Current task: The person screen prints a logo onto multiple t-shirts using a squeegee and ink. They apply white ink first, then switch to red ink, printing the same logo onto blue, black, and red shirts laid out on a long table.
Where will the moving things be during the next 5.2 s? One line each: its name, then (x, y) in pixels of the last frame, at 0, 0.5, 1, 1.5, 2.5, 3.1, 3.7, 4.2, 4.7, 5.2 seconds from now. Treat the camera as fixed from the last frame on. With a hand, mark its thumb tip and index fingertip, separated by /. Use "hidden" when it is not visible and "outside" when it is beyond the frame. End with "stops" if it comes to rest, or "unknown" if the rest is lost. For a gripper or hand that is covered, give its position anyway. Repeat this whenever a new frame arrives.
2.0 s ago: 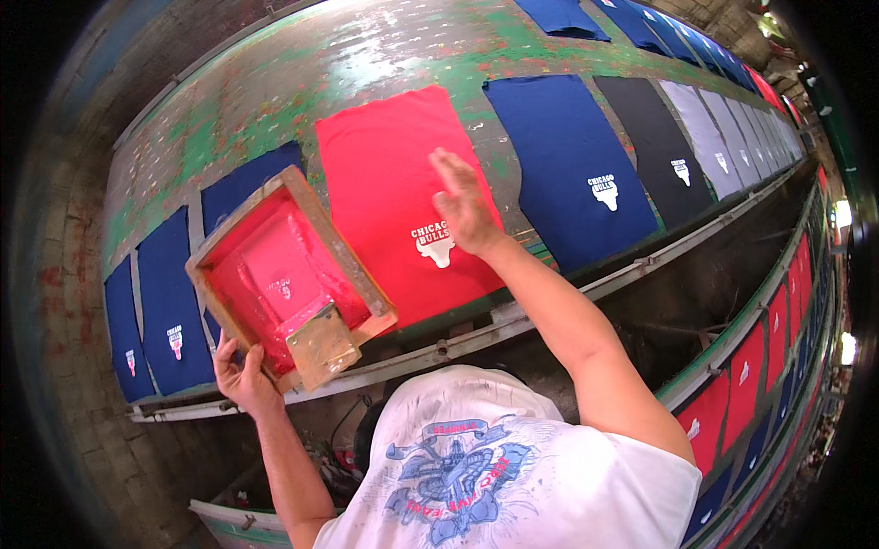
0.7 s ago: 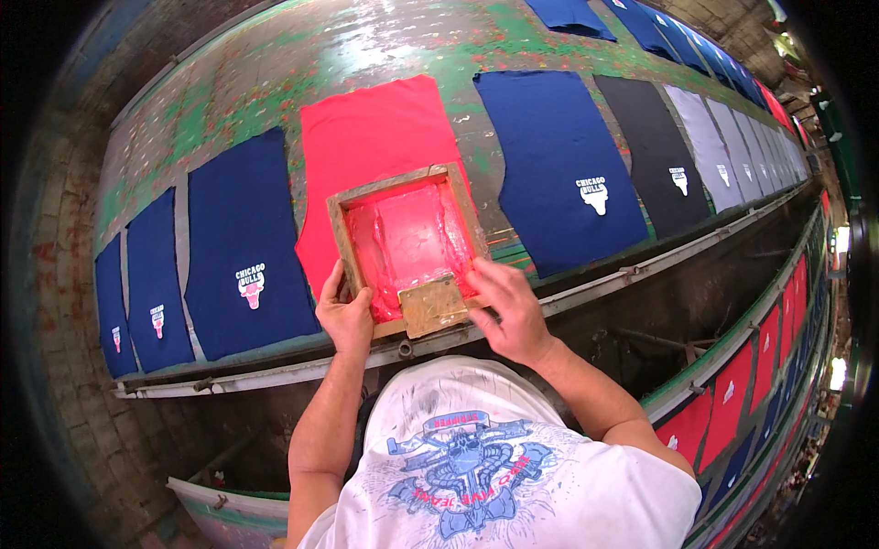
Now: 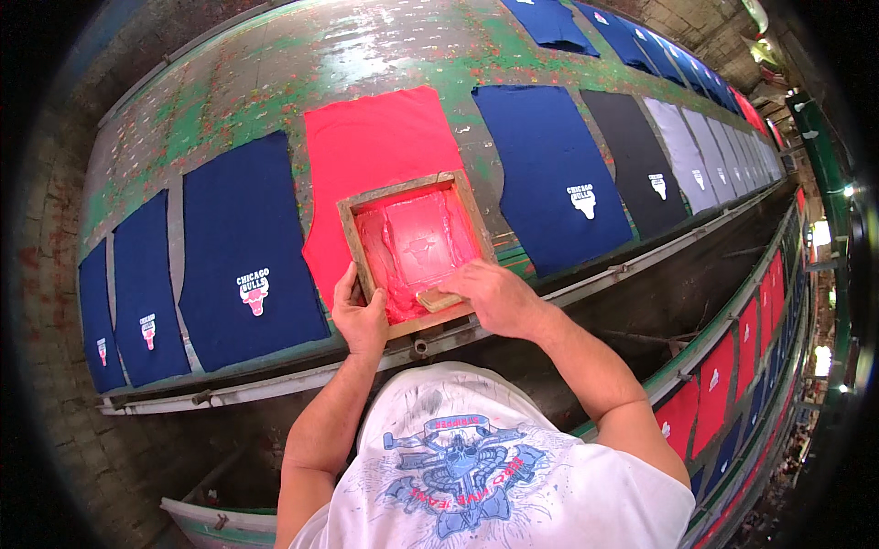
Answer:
wooden squeegee: (442, 295) (422, 257) (424, 281) (406, 218) (442, 305) stops
wooden printing screen with white ink: hidden hidden outside outside outside outside outside (180, 522) (397, 148) (595, 158)
left hand: (379, 288)/(353, 263) (378, 289)/(355, 265) (370, 292)/(346, 269) (369, 291)/(346, 269) (284, 339)/(261, 330) outside outside (233, 525)/(225, 533) (381, 294)/(364, 281) (582, 269)/(598, 255)
right hand: (467, 301)/(445, 290) (444, 266)/(423, 252) (439, 292)/(421, 277) (430, 226)/(406, 221) (410, 407)/(386, 412) (485, 276)/(469, 268) (469, 270)/(461, 269) (487, 301)/(480, 289) (521, 298)/(487, 233) (581, 283)/(568, 236)

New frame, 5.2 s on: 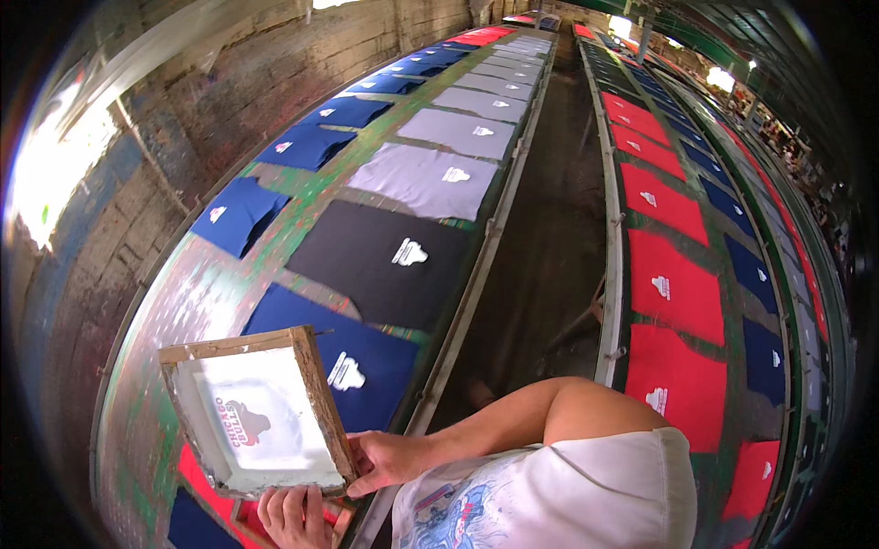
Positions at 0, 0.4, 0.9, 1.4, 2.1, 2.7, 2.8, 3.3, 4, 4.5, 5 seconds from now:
wooden printing screen with white ink: (257, 413) (348, 275) (500, 164) (560, 130) (519, 119) (512, 130) stops
left hand: (318, 504)/(316, 487) (388, 374)/(383, 356) (369, 353)/(363, 341) (394, 296)/(398, 287) (429, 273)/(423, 259) (437, 321)/(402, 304) (417, 343)/(370, 340) (381, 372)/(337, 369) (424, 313)/(381, 297) (447, 249)/(416, 243) (336, 491)/(267, 281)
right hand: (350, 492)/(320, 460) (420, 341)/(397, 333) (515, 212)/(502, 211) (552, 152)/(548, 153) (527, 131)/(522, 135) (532, 140)/(530, 147) (534, 140)/(532, 148) (546, 121)/(547, 116) (487, 203)/(475, 191) (515, 220)/(505, 211) (423, 272)/(410, 269)

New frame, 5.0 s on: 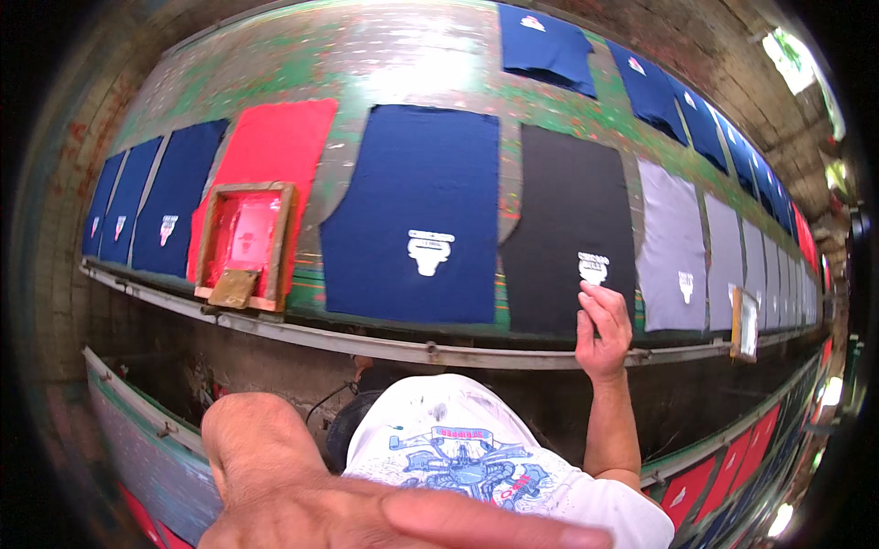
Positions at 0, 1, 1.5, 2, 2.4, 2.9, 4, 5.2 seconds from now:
wooden printing screen with red ink: (247, 243) (262, 245) (244, 241) (307, 216) (423, 257) stops
wooden squeegee: (233, 288) (233, 288) (233, 288) (233, 288) (233, 288) (233, 288) (434, 299) (424, 304)
right hand: (581, 310)/(582, 297) (268, 168)/(289, 174) (294, 120)/(299, 130) (352, 279)/(371, 250) (482, 307)/(485, 288) (479, 330)/(473, 305) (457, 313)/(442, 297) (445, 313)/(431, 298)

